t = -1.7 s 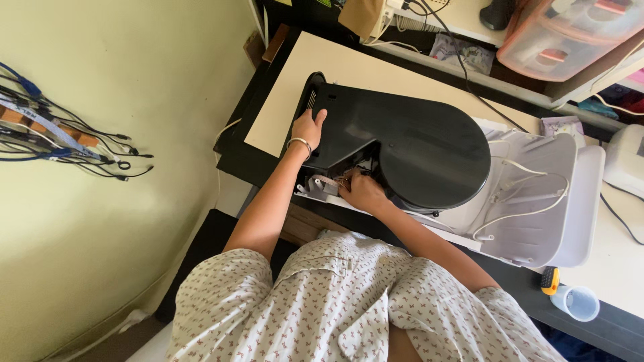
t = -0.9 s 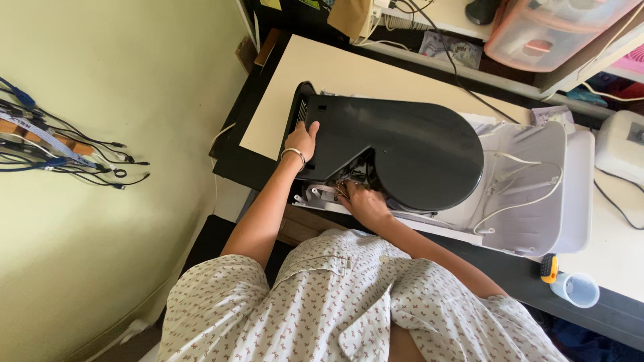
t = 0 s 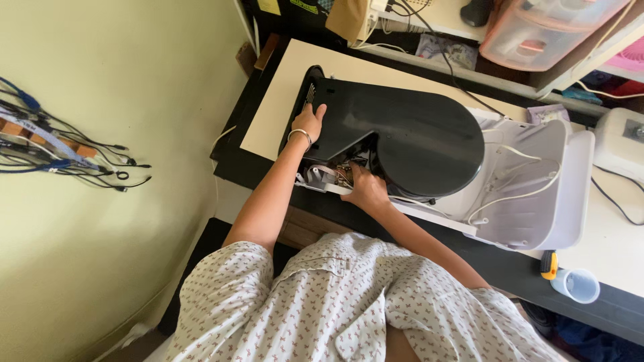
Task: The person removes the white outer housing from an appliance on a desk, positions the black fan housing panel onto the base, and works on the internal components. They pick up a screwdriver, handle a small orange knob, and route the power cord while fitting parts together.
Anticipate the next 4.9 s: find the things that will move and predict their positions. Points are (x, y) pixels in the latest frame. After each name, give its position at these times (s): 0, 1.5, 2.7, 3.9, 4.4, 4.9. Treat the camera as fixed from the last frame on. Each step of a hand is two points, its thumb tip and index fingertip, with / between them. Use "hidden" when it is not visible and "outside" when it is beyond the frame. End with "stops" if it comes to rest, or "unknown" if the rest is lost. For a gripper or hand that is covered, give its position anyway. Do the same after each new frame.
black fan housing: (390, 131) (385, 136) (385, 136) (399, 139) stops
left hand: (326, 101)/(311, 101) (337, 123)/(303, 104) (378, 120)/(371, 94) (322, 133)/(308, 114) (323, 132)/(316, 115) (329, 139)/(313, 117)
right hand: (343, 197)/(352, 162) (404, 148)/(425, 121) (390, 131)/(410, 103) (321, 147)/(326, 112) (334, 142)/(335, 121) (343, 184)/(326, 173)

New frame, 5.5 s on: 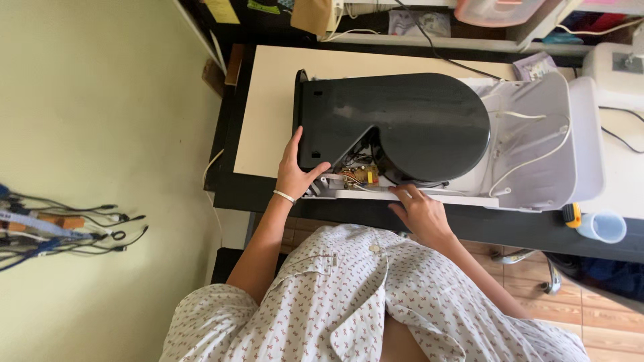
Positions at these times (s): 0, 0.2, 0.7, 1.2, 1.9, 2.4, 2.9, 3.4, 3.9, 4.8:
black fan housing: (390, 123) (392, 120) (397, 102) stops
white power cord: (555, 147) (555, 147) (555, 147) (555, 147) (536, 142) (546, 150) (579, 140) (373, 160) (377, 180) (281, 222)
left hand: (328, 165)/(298, 127) (326, 155)/(301, 121) (329, 128)/(308, 96) (330, 132)/(321, 116) (402, 180)/(396, 177) (415, 181)/(395, 174) (322, 154)/(323, 161) (188, 146)/(217, 165) (179, 137)/(203, 160) (237, 198)/(247, 204)
right hand: (393, 205)/(393, 190) (391, 198)/(391, 187) (389, 179)/(394, 169) (415, 185)/(419, 173) (470, 167)/(473, 167) (469, 178)/(474, 158) (453, 131)/(459, 110) (451, 130)/(455, 122) (515, 115)/(506, 107) (285, 223)/(289, 217)

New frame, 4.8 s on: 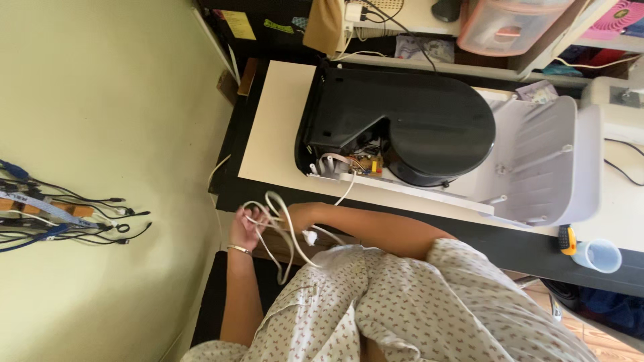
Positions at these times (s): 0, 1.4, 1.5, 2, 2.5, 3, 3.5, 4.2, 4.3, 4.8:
white power cord: (280, 229) (267, 111) (268, 134) (261, 130) stops
left hand: (240, 203)/(249, 210) (288, 113)/(293, 100) (289, 112)/(292, 93) (314, 153)/(314, 150) (348, 187)/(337, 174) (349, 184)/(332, 169) (338, 173)/(334, 160) (345, 178)/(340, 160) (346, 180)/(340, 160) (323, 132)/(308, 111)
right hand: (283, 231)/(288, 225) (322, 214)/(318, 206) (344, 210)/(340, 202) (381, 191)/(384, 177) (367, 191)/(373, 181) (363, 191)/(367, 178) (372, 187)/(374, 178) (368, 184)/(365, 163) (368, 186)/(366, 163) (419, 152)/(419, 141)

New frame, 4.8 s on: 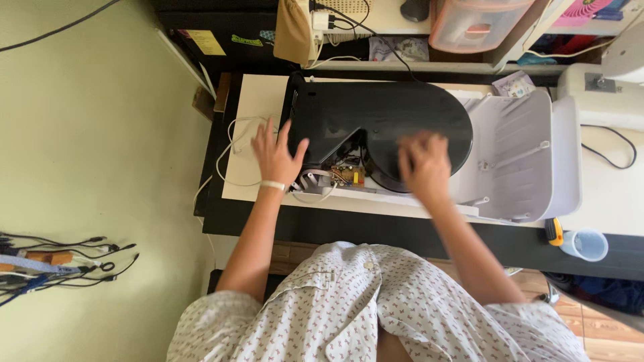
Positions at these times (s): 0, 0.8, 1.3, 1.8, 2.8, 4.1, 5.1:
black fan housing: (375, 127) (378, 126) (377, 127) (381, 130) (380, 129) (393, 130) (395, 131)
left hand: (306, 142)/(288, 121) (362, 139)/(351, 101) (331, 113)/(318, 88) (316, 148)/(295, 126) (304, 140)/(291, 129) (314, 143)/(304, 121) (314, 138)/(307, 123)
right hand: (403, 154)/(402, 143) (397, 132)/(413, 105) (409, 129)/(421, 111) (432, 138)/(465, 116) (429, 142)/(460, 122) (320, 100)/(328, 76) (320, 103)/(327, 80)

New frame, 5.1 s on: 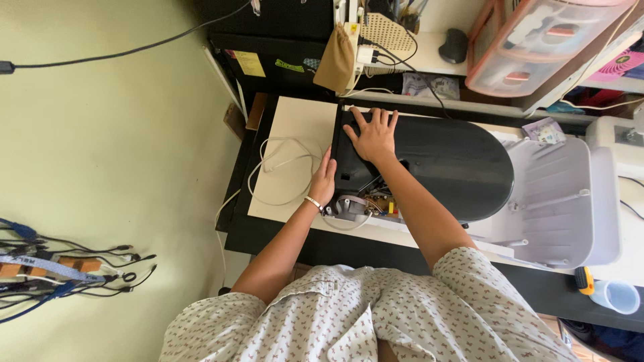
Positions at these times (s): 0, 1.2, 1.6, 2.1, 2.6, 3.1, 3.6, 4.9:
black fan housing: (423, 163) (410, 160) (410, 160) (411, 160) stops
orange and black screwdriver: (585, 280) (585, 280) (585, 280) (585, 280) (585, 280) (585, 280) (585, 280) (486, 236)
left hand: (337, 161)/(330, 146) (335, 164)/(317, 136) (333, 165)/(315, 136) (331, 162)/(346, 145) (330, 164)/(327, 142) (292, 158)/(290, 137) (278, 156)/(272, 138) (476, 259)/(480, 233)
right hand: (346, 128)/(354, 106) (447, 173)/(479, 156) (444, 176)/(472, 158) (450, 176)/(452, 167) (499, 225)/(502, 218) (548, 285)/(553, 283) (521, 269)/(529, 268) (547, 269)/(551, 266)

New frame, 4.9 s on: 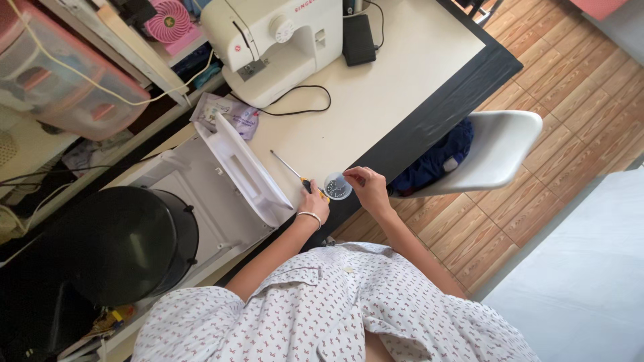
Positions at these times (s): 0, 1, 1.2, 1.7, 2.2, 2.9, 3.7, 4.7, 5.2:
black fan housing: (86, 263) (86, 263) (86, 263) (86, 263) (86, 263) (98, 261) (127, 243) (134, 241) (129, 243)
orange and black screwdriver: (306, 184) (233, 257) (127, 361) outside (204, 253) (198, 252) (45, 341) (79, 318) (81, 317)
small metal screw: (344, 174) (213, 175) (183, 211) hidden hidden hidden hidden hidden hidden
left hand: (324, 200)/(309, 180) (243, 272)/(232, 252) (152, 356)/(138, 343) (75, 332)/(73, 325) (231, 240)/(214, 221) (235, 245)/(210, 217) (90, 293)/(52, 309) (141, 279)/(78, 285) (144, 281)/(81, 283)
right hand: (345, 177)/(346, 172) (218, 174)/(213, 170) (192, 209)/(182, 206) (268, 201)/(260, 197) (268, 213)/(265, 215) (270, 221)/(266, 221) (244, 150)/(236, 138) (239, 155)/(237, 140) (247, 151)/(236, 137)

